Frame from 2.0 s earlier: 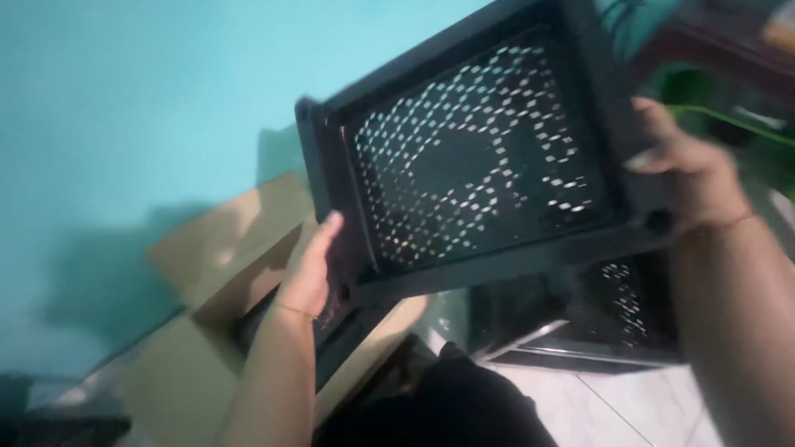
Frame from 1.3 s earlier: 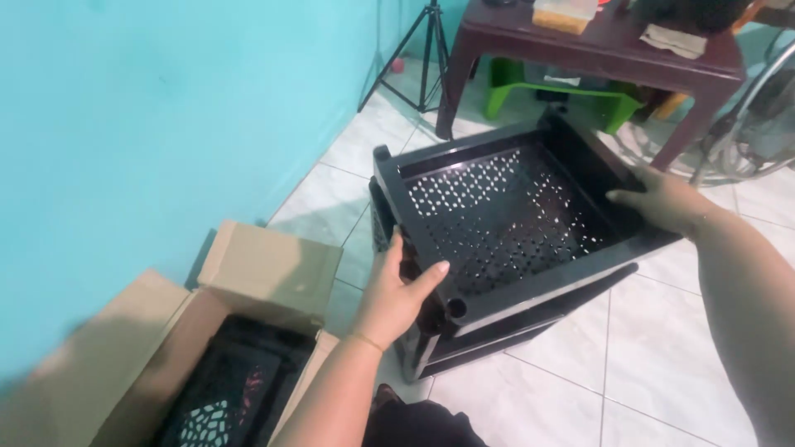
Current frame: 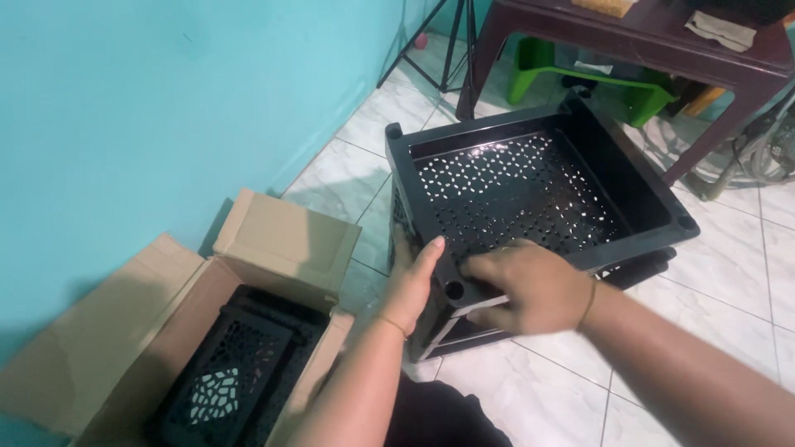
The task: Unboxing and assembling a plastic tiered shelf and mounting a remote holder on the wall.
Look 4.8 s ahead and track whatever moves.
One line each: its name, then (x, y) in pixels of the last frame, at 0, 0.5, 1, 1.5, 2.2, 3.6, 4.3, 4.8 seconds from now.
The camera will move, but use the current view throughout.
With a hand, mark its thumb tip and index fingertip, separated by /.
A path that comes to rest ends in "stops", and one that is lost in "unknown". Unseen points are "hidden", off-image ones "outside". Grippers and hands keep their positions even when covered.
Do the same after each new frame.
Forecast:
black perforated shelf tray: (528, 199) (545, 203) (521, 211) (566, 199) (569, 205) (490, 164) (473, 158) (510, 161)
black plastic tiered shelf unit: (497, 304) (497, 304) (497, 304) (497, 304) (497, 300) (469, 255) (452, 251) (483, 236)
left hand: (437, 239)/(403, 224) (438, 243)/(418, 231) (436, 247)/(413, 214) (433, 244)/(414, 221) (458, 239)/(418, 218) (602, 315)/(571, 264) (568, 277)/(560, 277) (471, 236)/(437, 228)
right hand: (475, 316)/(465, 272) (379, 146)/(401, 110) (483, 120)/(511, 87) (428, 181)/(443, 118) (424, 186)/(444, 128) (581, 231)/(574, 218) (552, 233)/(567, 243) (513, 242)/(523, 247)

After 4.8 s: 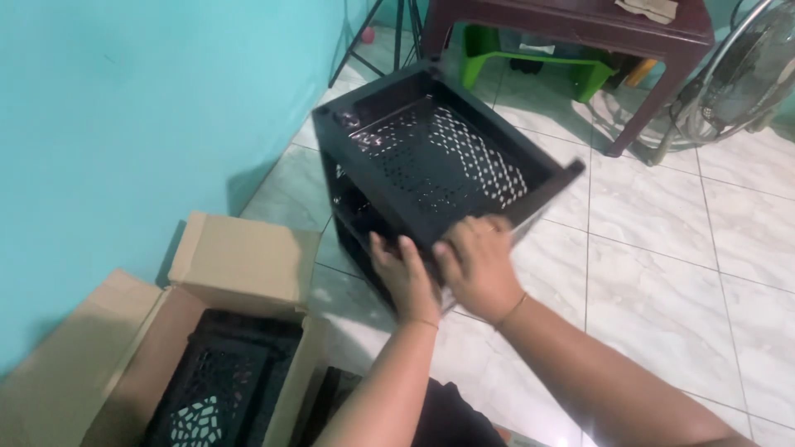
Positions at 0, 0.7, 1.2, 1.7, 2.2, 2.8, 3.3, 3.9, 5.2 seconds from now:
black perforated shelf tray: (437, 159) (421, 157) (419, 157) (419, 156) (439, 160) (457, 173) (420, 163) (426, 158) (426, 158)
black plastic tiered shelf unit: (416, 242) (425, 251) (426, 251) (422, 264) (427, 260) (438, 268) (418, 265) (426, 245) (426, 245)
black lattice side panel: (214, 397) (214, 397) (214, 397) (214, 397) (214, 397) (214, 397) (214, 397) (211, 398) (112, 337)
left hand: (410, 240)/(377, 234) (485, 241)/(456, 220) (469, 267)/(448, 245) (394, 234)/(373, 221) (347, 260)/(414, 250) (303, 280)/(340, 274) (275, 308)/(310, 294) (245, 436)/(216, 411) (118, 379)/(99, 374)
right hand: (449, 244)/(461, 247) (556, 198)/(541, 192) (487, 179)/(527, 129) (424, 197)/(441, 145) (368, 243)/(414, 156) (449, 275)/(434, 230) (437, 269)/(414, 240) (275, 300)/(246, 245) (261, 343)/(235, 276)

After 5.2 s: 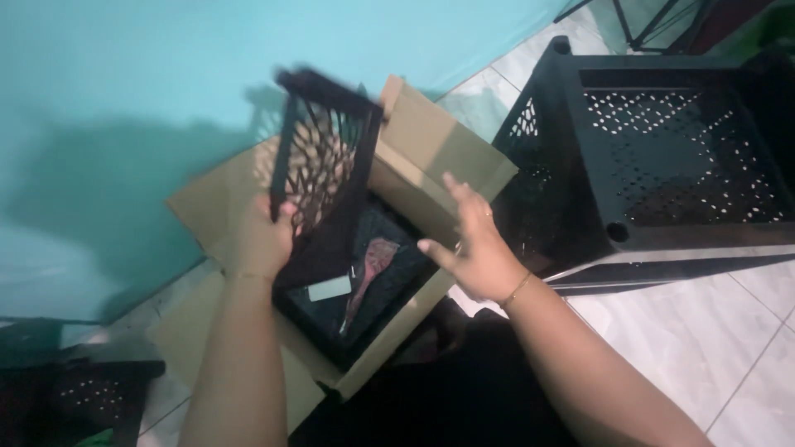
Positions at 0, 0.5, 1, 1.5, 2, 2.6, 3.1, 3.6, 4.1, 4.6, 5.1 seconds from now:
black lattice side panel: (319, 174) (575, 49) outside outside outside outside outside stops
white remote holder: (330, 288) (330, 288) (330, 288) (330, 288) (330, 288) (330, 288) (330, 288) (332, 271) (399, 232) (424, 232) (455, 215)
red spoon in plastic wrap: (371, 267) (371, 267) (371, 267) (371, 267) (371, 267) (371, 267) (371, 267) (371, 267) (371, 267) (356, 253) (431, 203)
left hand: (290, 209)/(278, 196) (554, 138)/(542, 111) (682, 250)/(667, 148) (683, 258)/(668, 154) (681, 262)/(666, 156) (547, 176)/(516, 133) (326, 303)/(296, 279) (334, 275)/(333, 276) (360, 281)/(358, 257) (353, 289)/(352, 270) (404, 246)/(397, 204)
right hand: (426, 251)/(443, 182) (720, 140)/(747, 96) outside outside outside outside (388, 304)/(393, 237) (401, 281)/(410, 243) (410, 249)/(409, 248) (430, 245)/(434, 240) (448, 234)/(450, 211)

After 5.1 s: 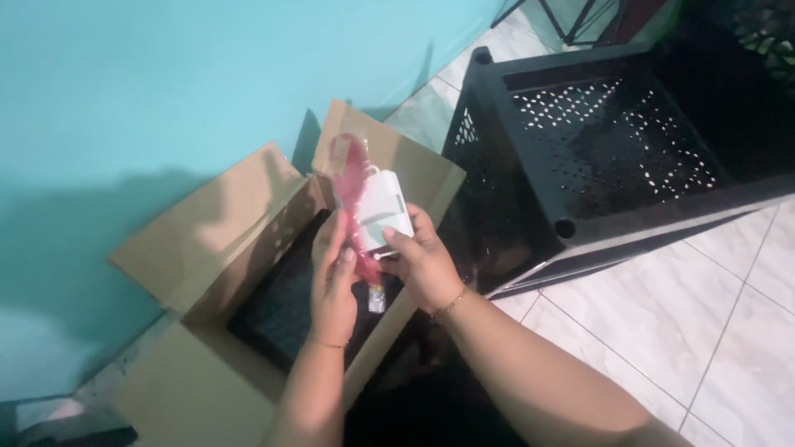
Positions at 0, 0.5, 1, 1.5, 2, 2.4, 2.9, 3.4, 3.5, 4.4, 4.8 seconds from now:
black perforated shelf tray: (298, 304) (298, 304) (298, 304) (298, 304) (298, 304) (298, 304) (307, 293) (313, 295) (314, 293) (306, 276) (303, 277)
white remote holder: (383, 211) (647, 196) (688, 336) (547, 330) (536, 331) stops
red spoon in plastic wrap: (355, 205) (773, 220) (716, 341) (561, 335) stops
left hand: (349, 249)/(335, 211) (643, 348)/(660, 256) (653, 343)/(653, 329) (581, 336)/(577, 313) (643, 345)/(652, 311) (306, 235)/(310, 223) (298, 328)/(303, 340) (280, 323)/(298, 350) (285, 322)/(298, 348) (232, 295)/(240, 299) (214, 315)/(257, 321)
right hand: (389, 230)/(391, 208) (613, 292)/(694, 198) (682, 364)/(708, 347) (561, 357)/(581, 357) (705, 324)/(709, 326) (363, 250)/(354, 218) (359, 258)/(361, 254) (344, 283)/(350, 273) (337, 297)/(344, 283) (310, 338)/(313, 283) (285, 366)/(276, 279)

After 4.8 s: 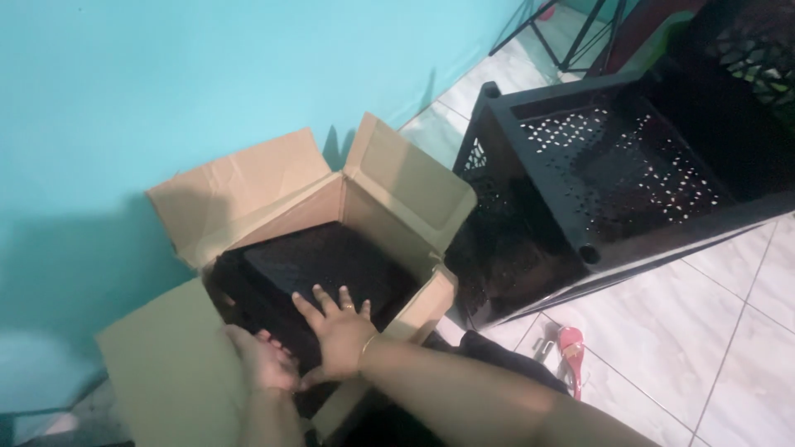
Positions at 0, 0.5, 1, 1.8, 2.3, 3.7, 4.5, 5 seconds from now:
black perforated shelf tray: (317, 292) (343, 221) (351, 192) (403, 96) (732, 52) (490, 110) (399, 160) (376, 153)
black lattice side panel: hidden (308, 308) (311, 293) (197, 276) (283, 162) (508, 193) outside (750, 117)
left hand: (222, 330)/(265, 336) (224, 365)/(253, 355) (331, 310)/(308, 307) (206, 309)/(183, 312) (269, 198)/(283, 179) (398, 173)/(423, 146) (366, 228)/(330, 192) (340, 231)/(296, 197)
right hand: (301, 388)/(291, 294) (379, 255)/(387, 206) (413, 232)/(415, 179) (497, 198)/(533, 133) outside (600, 221)/(782, 104) outside outside

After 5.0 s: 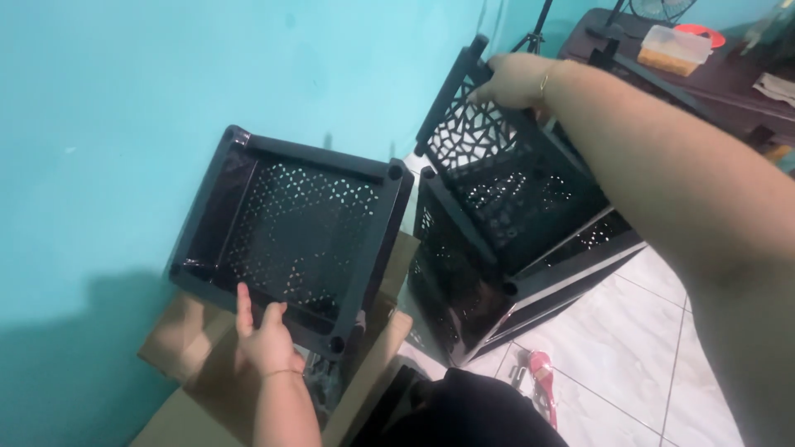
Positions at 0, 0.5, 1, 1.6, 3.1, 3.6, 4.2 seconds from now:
black perforated shelf tray: (298, 236) (300, 231) (308, 218) (310, 134) (531, 93) (555, 105) (534, 107)
black lattice side panel: (503, 168) (504, 193) (481, 218) stops
left hand: (279, 306)/(240, 284) (282, 305)/(244, 280) (292, 291)/(254, 265) (285, 238)/(237, 199) (429, 122)/(430, 102) (449, 171)/(416, 135) (456, 183)/(406, 134)
right hand: (473, 97)/(486, 81) (468, 125)/(485, 96) (460, 131)/(468, 103) outside (591, 169)/(624, 134) (597, 166)/(625, 139) (578, 170)/(606, 142)

